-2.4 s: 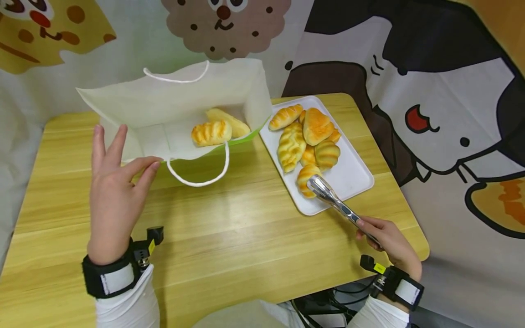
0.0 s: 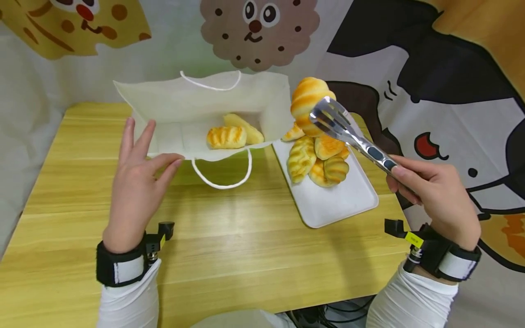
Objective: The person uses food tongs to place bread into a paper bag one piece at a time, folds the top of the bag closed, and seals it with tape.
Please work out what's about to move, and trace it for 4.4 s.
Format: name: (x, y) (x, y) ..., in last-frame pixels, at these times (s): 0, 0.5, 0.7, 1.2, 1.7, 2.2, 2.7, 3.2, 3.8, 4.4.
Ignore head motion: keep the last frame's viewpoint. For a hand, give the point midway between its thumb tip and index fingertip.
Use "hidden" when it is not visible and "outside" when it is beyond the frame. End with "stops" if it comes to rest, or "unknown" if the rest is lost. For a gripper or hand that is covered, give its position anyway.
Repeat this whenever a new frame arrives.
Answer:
metal food tongs: (363, 145) (334, 135) (318, 131) (292, 129) (263, 120) (240, 127) (228, 132) (232, 122) (252, 121) (274, 118)
orange-striped oval bread roll: (312, 106) (281, 110) (266, 111) (247, 119) (224, 121) (211, 132) (208, 141) (202, 139) (178, 140) (178, 140)
right hand: (393, 168) (371, 153) (355, 148) (333, 143) (299, 127) (269, 128) (253, 133) (258, 126) (278, 126) (304, 132)

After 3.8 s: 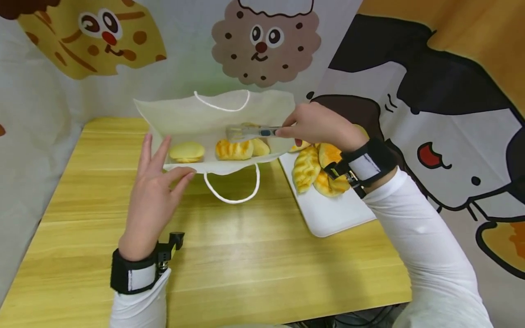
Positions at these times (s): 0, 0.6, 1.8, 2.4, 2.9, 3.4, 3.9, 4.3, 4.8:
metal food tongs: (259, 132) (280, 129) (335, 162) (350, 186) (358, 204) (373, 206) (377, 214) (369, 214) (362, 212)
right hand: (283, 136) (308, 142) (351, 185) (364, 210) (369, 228) (381, 227) (386, 234) (379, 232) (372, 230)

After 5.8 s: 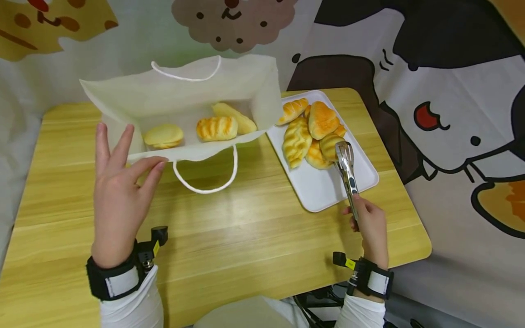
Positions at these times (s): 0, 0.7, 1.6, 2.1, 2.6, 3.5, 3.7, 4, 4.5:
metal food tongs: (349, 182) (352, 185) (362, 190) (372, 186) (384, 177) (353, 132) (327, 134) (300, 133) (265, 124)
round ridged shell bun: (331, 148) (331, 148) (341, 151) (355, 143) (369, 127) (304, 78) (271, 90) (242, 105) (207, 116)
right hand: (356, 197) (359, 201) (369, 207) (378, 206) (388, 199) (369, 161) (352, 158) (332, 154) (298, 136)

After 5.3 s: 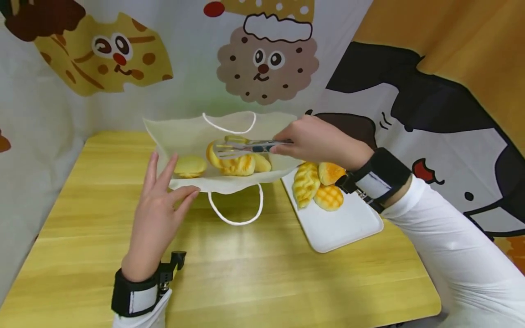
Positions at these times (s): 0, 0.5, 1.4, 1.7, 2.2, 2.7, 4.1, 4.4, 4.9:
metal food tongs: (254, 147) (237, 160) (253, 155) (259, 158) (281, 165) (313, 167) (381, 205) (377, 216) (367, 213)
round ridged shell bun: (220, 155) (213, 166) (218, 167) stops
right hand: (277, 152) (263, 160) (274, 161) (283, 165) (304, 174) (343, 184) (389, 227) (385, 234) (374, 228)

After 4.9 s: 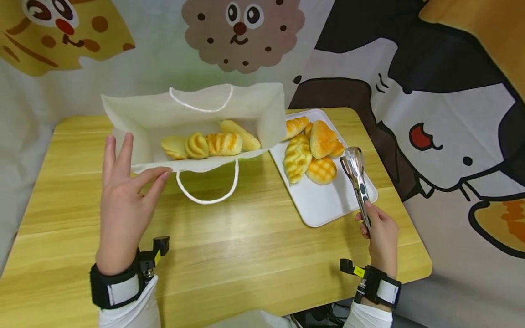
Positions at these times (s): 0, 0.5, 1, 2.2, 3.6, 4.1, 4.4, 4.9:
metal food tongs: (360, 189) (348, 180) (338, 174) (343, 181) (368, 165) (373, 149) (356, 143) (311, 132)
triangular orange bread: (323, 139) (323, 139) (323, 139) (325, 141) (340, 110) (319, 92) (288, 103) (248, 113)
right hand: (367, 205) (356, 194) (346, 187) (351, 194) (377, 187) (392, 173) (383, 167) (348, 155)

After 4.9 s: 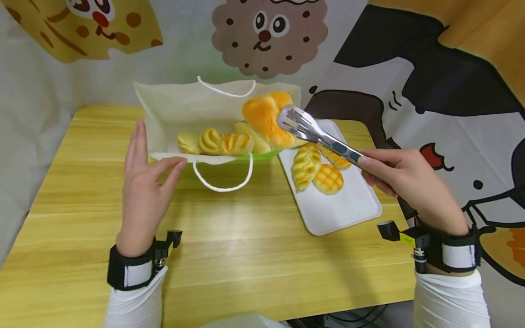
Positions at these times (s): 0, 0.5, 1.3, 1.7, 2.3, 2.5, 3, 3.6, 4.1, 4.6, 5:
metal food tongs: (328, 141) (296, 137) (276, 128) (282, 124) (307, 122) (315, 125) (338, 141) (355, 176) (353, 183) (346, 180) (345, 170)
triangular orange bread: (269, 118) (242, 128) (237, 132) stops
right hand: (363, 167) (329, 155) (303, 142) (308, 136) (329, 141) (337, 144) (353, 165) (363, 199) (361, 201) (356, 198) (355, 187)

